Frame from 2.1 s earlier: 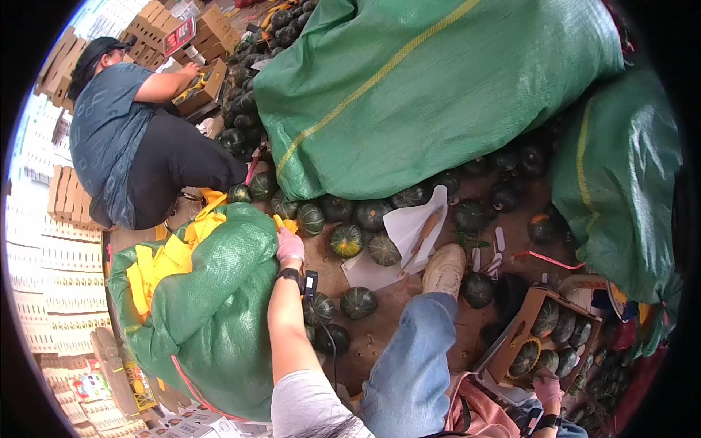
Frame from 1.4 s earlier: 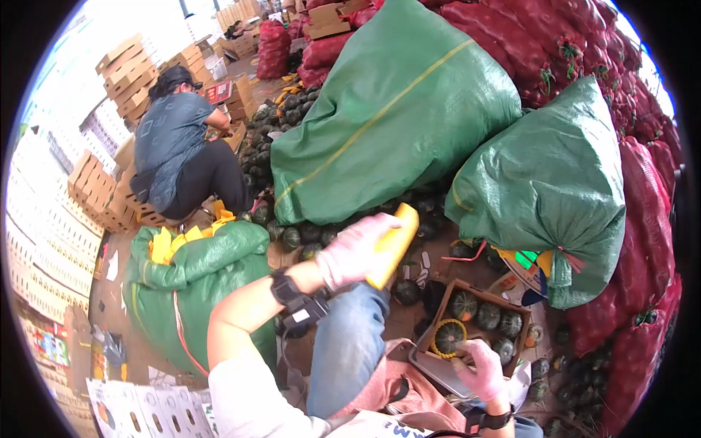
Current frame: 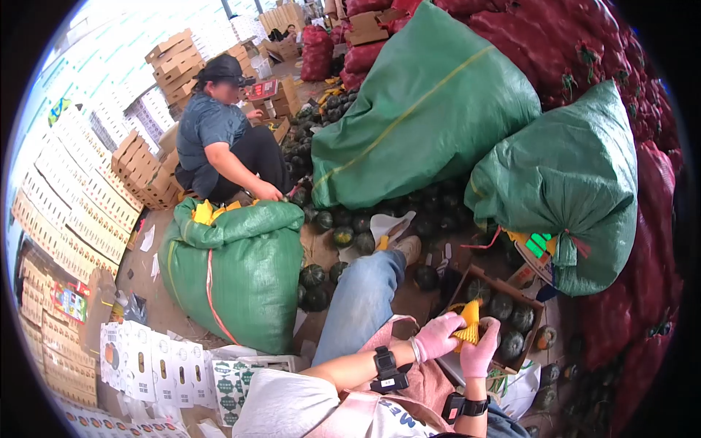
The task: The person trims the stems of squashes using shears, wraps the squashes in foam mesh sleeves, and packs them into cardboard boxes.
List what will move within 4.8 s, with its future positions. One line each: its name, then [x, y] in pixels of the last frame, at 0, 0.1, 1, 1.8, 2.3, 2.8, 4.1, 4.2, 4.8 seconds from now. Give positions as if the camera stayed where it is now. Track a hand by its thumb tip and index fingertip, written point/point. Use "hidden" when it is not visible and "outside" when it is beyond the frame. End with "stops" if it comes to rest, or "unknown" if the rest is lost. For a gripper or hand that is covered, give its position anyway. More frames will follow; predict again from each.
yellow foam mesh sleeve: [469, 323] [472, 325] [474, 339] [470, 343] [445, 360] [449, 346] [454, 325] [453, 325] [465, 327]
left hand: [457, 338]/[462, 325] [458, 339]/[465, 325] [470, 335]/[476, 324] [468, 344]/[471, 336] [431, 353]/[439, 357] [444, 344]/[449, 342] [454, 310]/[454, 310] [454, 306]/[455, 306] [467, 306]/[464, 310]
right hand: [470, 334]/[482, 322] [473, 333]/[486, 321] [475, 342]/[476, 331] [472, 335]/[475, 321] [460, 357]/[461, 351] [479, 343]/[468, 339] [467, 332]/[469, 328] [464, 331]/[467, 326] [481, 329]/[480, 327]

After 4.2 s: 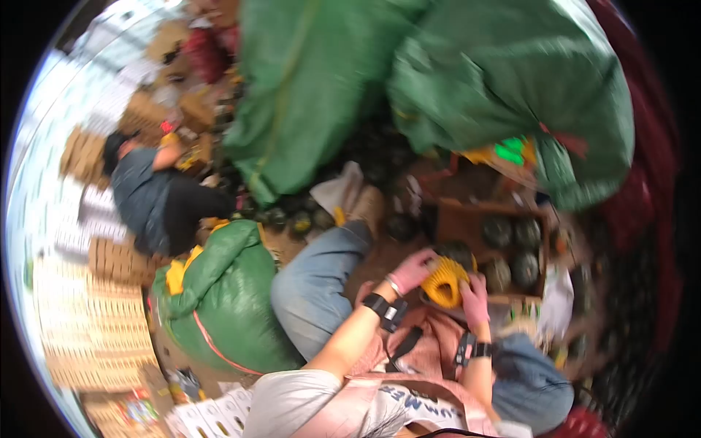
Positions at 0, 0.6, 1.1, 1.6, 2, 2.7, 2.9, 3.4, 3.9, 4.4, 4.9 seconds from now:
yellow foam mesh sleeve: [446, 283] [462, 278] [460, 273] [464, 268] [455, 269] [460, 265] [459, 266] [465, 266] [459, 218] [452, 232] [462, 233]
dark green squash with orange patch: [455, 257] [455, 257] [455, 257] [465, 261] [467, 272] [467, 267] [464, 267] [475, 267] [462, 217] [456, 229] [458, 228]
left hand: [437, 263]/[439, 261] [452, 257]/[452, 260] [454, 252]/[451, 248] [448, 241]/[445, 239] [449, 250]/[445, 237] [443, 278]/[454, 245] [441, 279]/[451, 245] [451, 305]/[462, 248] [439, 259]/[428, 244] [439, 260]/[434, 249] [315, 215]/[320, 203]
right hand: [461, 283]/[463, 275] [480, 274]/[479, 269] [484, 268]/[486, 263] [488, 252]/[488, 249] [484, 263]/[493, 260] [478, 284]/[482, 252] [477, 284]/[482, 252] [462, 281]/[498, 249] [448, 232]/[467, 207] [447, 246]/[454, 210] [478, 246]/[483, 233]

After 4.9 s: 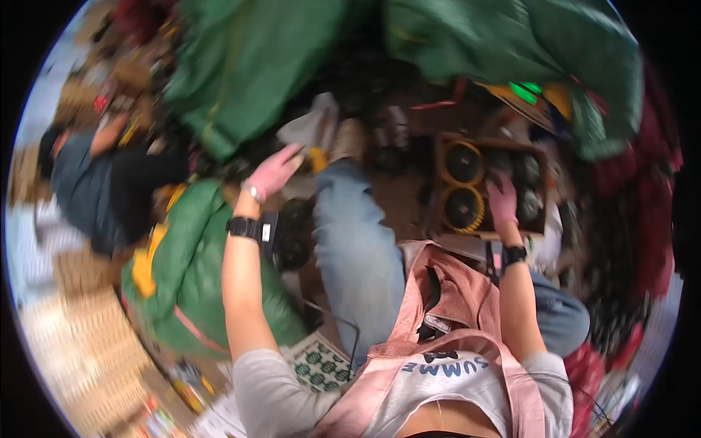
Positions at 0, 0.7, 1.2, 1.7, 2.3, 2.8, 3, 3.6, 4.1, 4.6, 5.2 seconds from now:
yellow foam mesh sleeve: [318, 159] [294, 139] [433, 199] [499, 256] [500, 282] [496, 276] [489, 292] [472, 170] [474, 168] stops
dark green squash: [498, 164] [504, 161] [472, 163] [472, 163] [472, 163] [472, 163] [472, 163] [472, 163] [472, 163] [481, 171] [487, 172]
left hand: [300, 160]/[302, 144] [297, 148]/[286, 134] [438, 214]/[421, 200] [503, 272]/[492, 261] [492, 284]/[501, 267] [497, 292]/[500, 275] [461, 293]/[471, 280] [462, 152]/[455, 147] [463, 154]/[459, 148] [455, 150]/[450, 134] [469, 193]/[473, 152]
right hand: [487, 182]/[491, 169] [483, 175]/[489, 135] [462, 210]/[463, 200] [512, 253]/[520, 258] [515, 276]/[508, 259] [499, 267]/[496, 256] [512, 294]/[498, 279] [493, 173]/[486, 171] [493, 163]/[494, 156] [497, 162]/[501, 161] [488, 191]/[494, 163]

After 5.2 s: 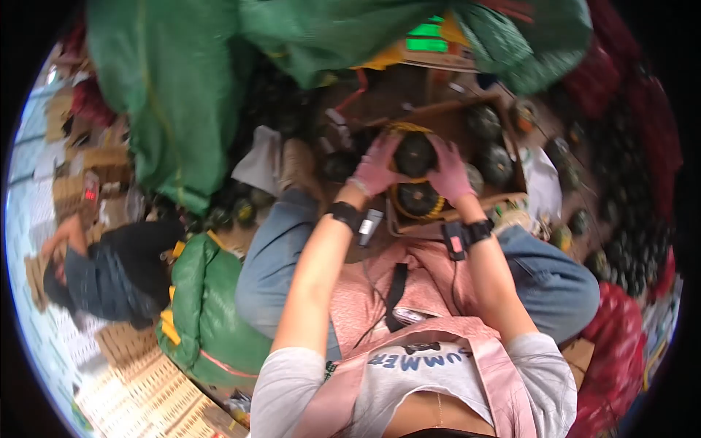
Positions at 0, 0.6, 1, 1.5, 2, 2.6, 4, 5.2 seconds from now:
yellow foam mesh sleeve: [414, 151] [425, 155] [444, 124] [436, 134] [447, 140] stops
yellow foam mesh sleeve: hidden hidden hidden hidden hidden [314, 332] [237, 213] [424, 259]
yellow foam mesh sleeve: hidden hidden hidden hidden hidden [325, 337] [269, 208] [357, 186]
dark green squash: [414, 154] [435, 155] [452, 128] [438, 134] [446, 140] stops
left hand: [412, 180]/[402, 134] [425, 194]/[411, 130] [431, 158]/[417, 123] [420, 170]/[406, 135] [251, 390]/[241, 384] [305, 370]/[297, 366] [270, 266]/[218, 234] [411, 266]/[426, 255]
right hand: [435, 169]/[431, 136] [430, 172]/[449, 127] [447, 153]/[450, 111] [440, 160]/[423, 124] [444, 136]/[439, 117] [442, 120]/[420, 109] [235, 243]/[240, 228] [457, 271]/[441, 252]

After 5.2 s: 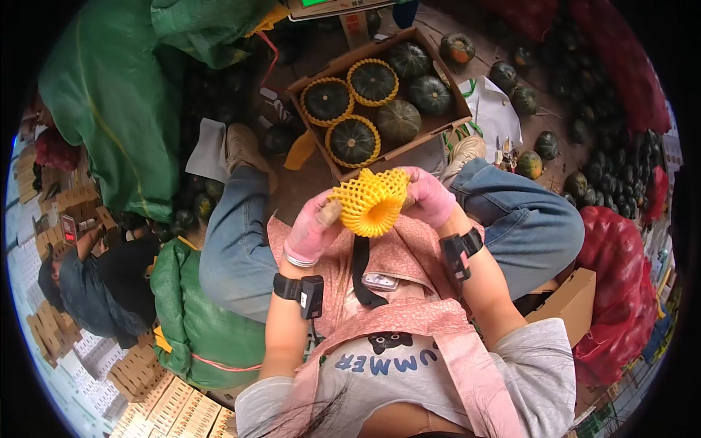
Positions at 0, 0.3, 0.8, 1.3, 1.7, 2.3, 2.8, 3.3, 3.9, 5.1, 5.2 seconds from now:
yellow foam mesh sleeve: [370, 201] [377, 200] [388, 211] [401, 121] [359, 137] [355, 135] [350, 132] [352, 131] [397, 125] stops
olive green squash: [399, 122] [399, 122] [399, 122] [399, 122] [360, 142] [354, 135] [349, 128] [351, 129] [393, 123] stops
dark green striped squash: [409, 61] [409, 61] [409, 61] [409, 61] [409, 61] [409, 61] [409, 61] [409, 61] [409, 61] [397, 54] [367, 59]
left hand: [338, 201]/[357, 189] [372, 201]/[367, 188] [354, 163]/[375, 163] [388, 108]/[380, 103] [332, 124]/[326, 120] [329, 117]/[316, 107] [348, 152]/[326, 113] [353, 159]/[325, 111] [377, 143]/[356, 115] [308, 143]/[305, 136] [304, 142]/[298, 137]
right hand: [397, 199]/[374, 183] [372, 194]/[368, 168] [424, 198]/[403, 193] [410, 102]/[405, 108] [373, 115]/[374, 109] [379, 106]/[387, 100] [376, 130]/[360, 104] [376, 133]/[365, 100] [403, 139]/[377, 109] [398, 75]/[382, 42] [373, 84]/[354, 54]

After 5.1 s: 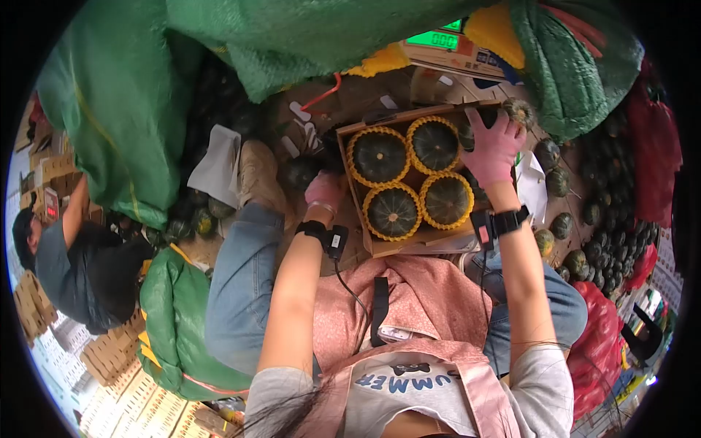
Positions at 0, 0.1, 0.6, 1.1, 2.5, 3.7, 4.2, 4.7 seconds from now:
yellow foam mesh sleeve: hidden hidden [361, 256] [400, 265] [432, 215] [441, 160] [441, 152] [500, 143]
dark green striped squash: [478, 132] [449, 134] [428, 147] [428, 147] [428, 147] [448, 164] [451, 155] [513, 150]
left hand: [339, 185]/[335, 174] [336, 185]/[329, 176] [379, 296]/[366, 267] [383, 305]/[389, 296] [404, 216]/[408, 210] [415, 142]/[402, 128] [430, 173]/[431, 136] [465, 177]/[457, 132]
right hand: [468, 152]/[465, 110] [443, 161]/[436, 120] [363, 288]/[369, 281] [418, 296]/[429, 278] [474, 199]/[461, 188] [483, 136]/[491, 134] [451, 177]/[475, 142] [491, 163]/[528, 125]

